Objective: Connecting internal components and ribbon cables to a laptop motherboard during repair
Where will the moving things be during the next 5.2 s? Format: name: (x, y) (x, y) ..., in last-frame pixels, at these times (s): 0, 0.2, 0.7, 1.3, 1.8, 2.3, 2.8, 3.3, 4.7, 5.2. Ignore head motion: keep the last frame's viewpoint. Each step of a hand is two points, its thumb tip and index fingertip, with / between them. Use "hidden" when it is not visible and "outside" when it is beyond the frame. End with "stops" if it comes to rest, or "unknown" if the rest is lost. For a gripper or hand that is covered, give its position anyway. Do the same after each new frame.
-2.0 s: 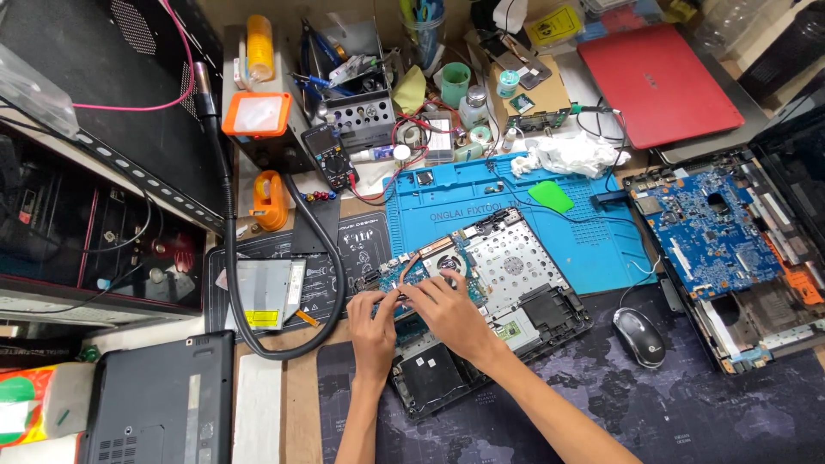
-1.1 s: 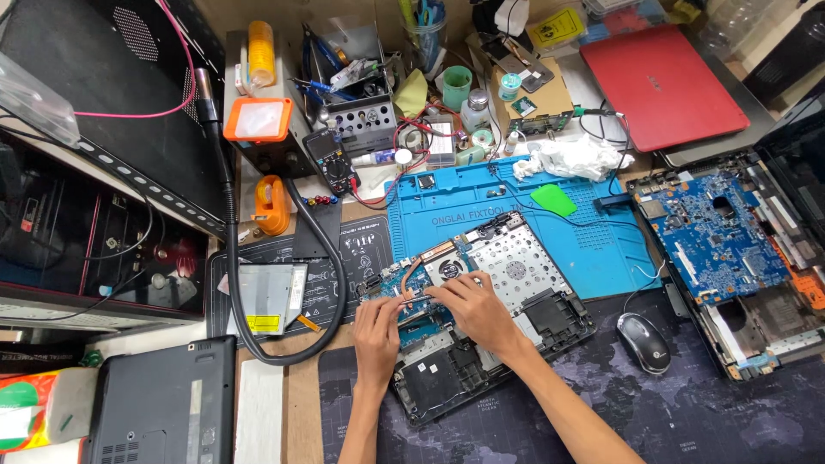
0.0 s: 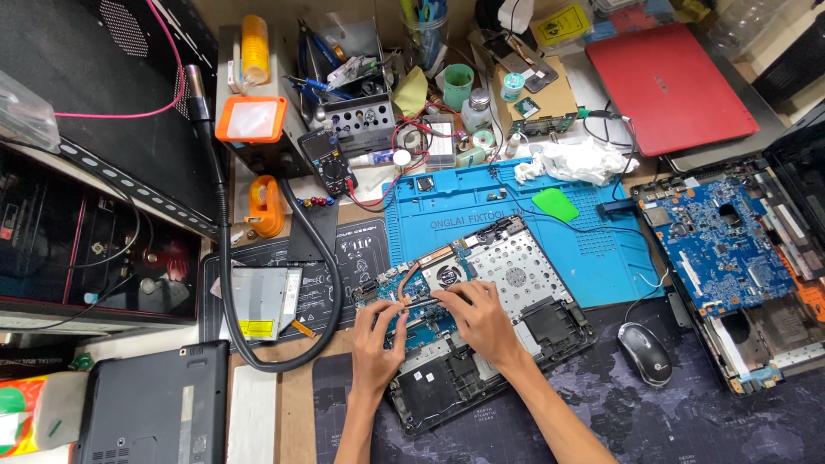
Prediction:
small precision screwdriver: (428, 299) (429, 300) (428, 305) (430, 306) (431, 306) (435, 308) (437, 307) (452, 290) (443, 299) (441, 300)
left hand: (405, 316)/(403, 304) (405, 315)/(403, 310) (404, 315)/(402, 310) (407, 316)/(407, 313) (415, 318)/(409, 316) (421, 321)/(414, 324) (420, 322)/(416, 324) (380, 325)/(378, 326) (419, 304)/(422, 305) (415, 306)/(420, 305)
right hand: (444, 304)/(435, 294) (443, 304)/(435, 294) (444, 309)/(429, 305) (440, 308)/(439, 302) (442, 310)/(441, 305) (447, 309)/(444, 309) (446, 310)/(444, 309) (462, 291)/(456, 291) (449, 300)/(448, 295) (447, 300)/(447, 295)

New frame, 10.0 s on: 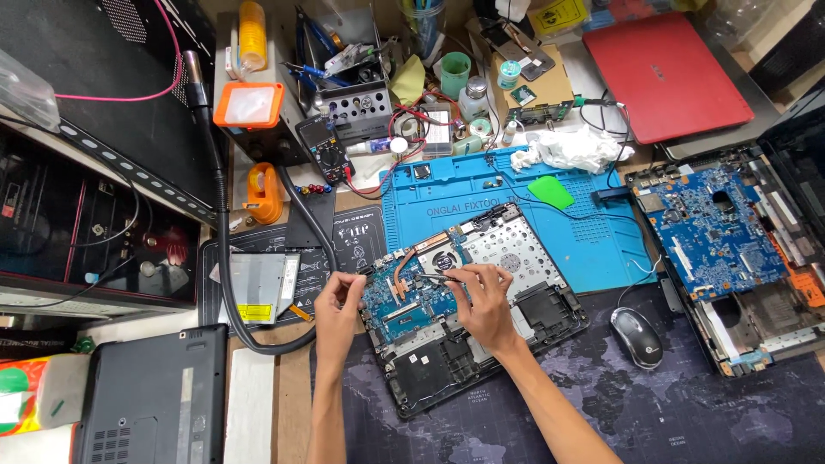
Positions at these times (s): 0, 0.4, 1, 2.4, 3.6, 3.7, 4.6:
small precision screwdriver: (441, 277) (439, 278) (434, 284) (435, 195) (378, 102) (376, 97) hidden
left hand: (362, 280)/(367, 284) (396, 286)/(389, 294) (419, 288)/(421, 281) (354, 264)/(365, 262) stops
right hand: (446, 281)/(445, 274) (446, 282)/(443, 274) (441, 285)/(438, 279) (427, 204)/(426, 195) (375, 104)/(377, 99) (374, 101)/(377, 92) (502, 264)/(518, 246)

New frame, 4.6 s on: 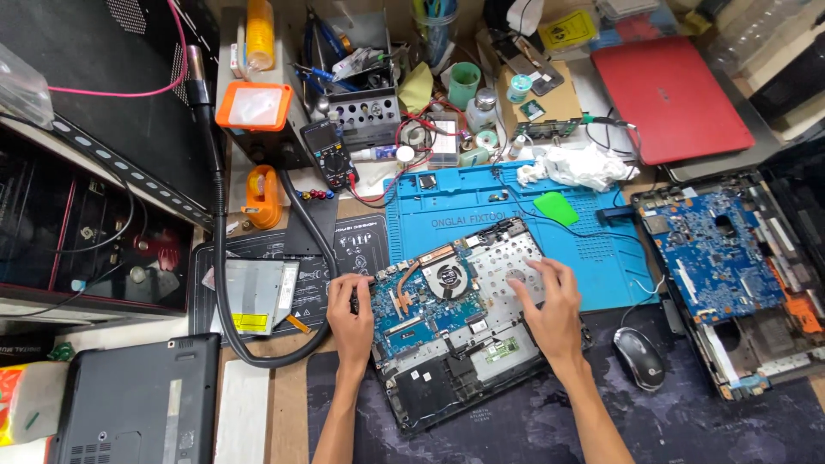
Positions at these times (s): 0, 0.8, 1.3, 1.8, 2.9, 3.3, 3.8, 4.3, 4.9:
left hand: (359, 281)/(373, 281) (376, 338)/(364, 315) (371, 339)/(364, 317) (378, 341)/(370, 318) (376, 299)/(382, 287) (383, 295)/(381, 271) (373, 298)/(372, 273) stops
right hand: (511, 281)/(527, 264) (530, 304)/(548, 280) (530, 303)/(547, 282) (534, 292)/(546, 289) (531, 321)/(548, 319) (510, 297)/(535, 273) (539, 281)/(541, 267) stops

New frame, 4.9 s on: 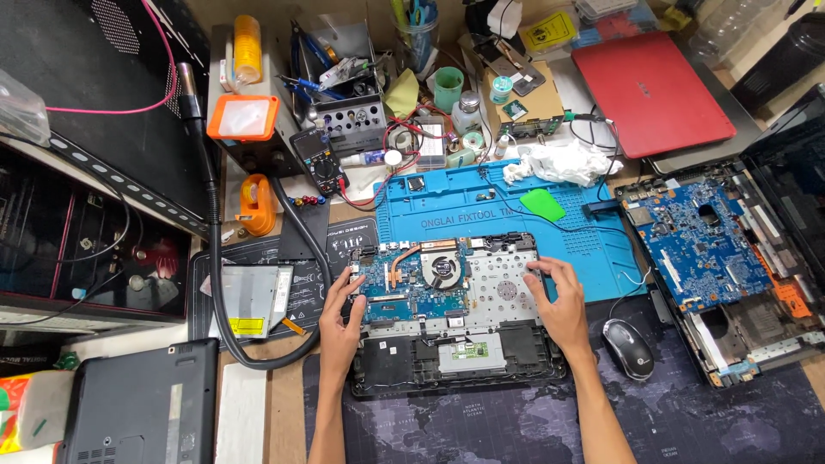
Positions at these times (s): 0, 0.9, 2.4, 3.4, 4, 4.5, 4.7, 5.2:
left hand: (363, 296)/(365, 276) (363, 296)/(366, 276) (363, 296)/(366, 276) (363, 295)/(366, 276) (363, 294)/(367, 276) (365, 296)/(370, 277) (367, 298)/(372, 280) (312, 340)/(319, 319)
right hand: (527, 274)/(527, 265) (527, 273)/(527, 267) (528, 275)/(532, 263) (529, 274)/(532, 264) (527, 274)/(531, 264) (529, 274)/(529, 265) (528, 274)/(529, 265) (422, 303)/(424, 289)

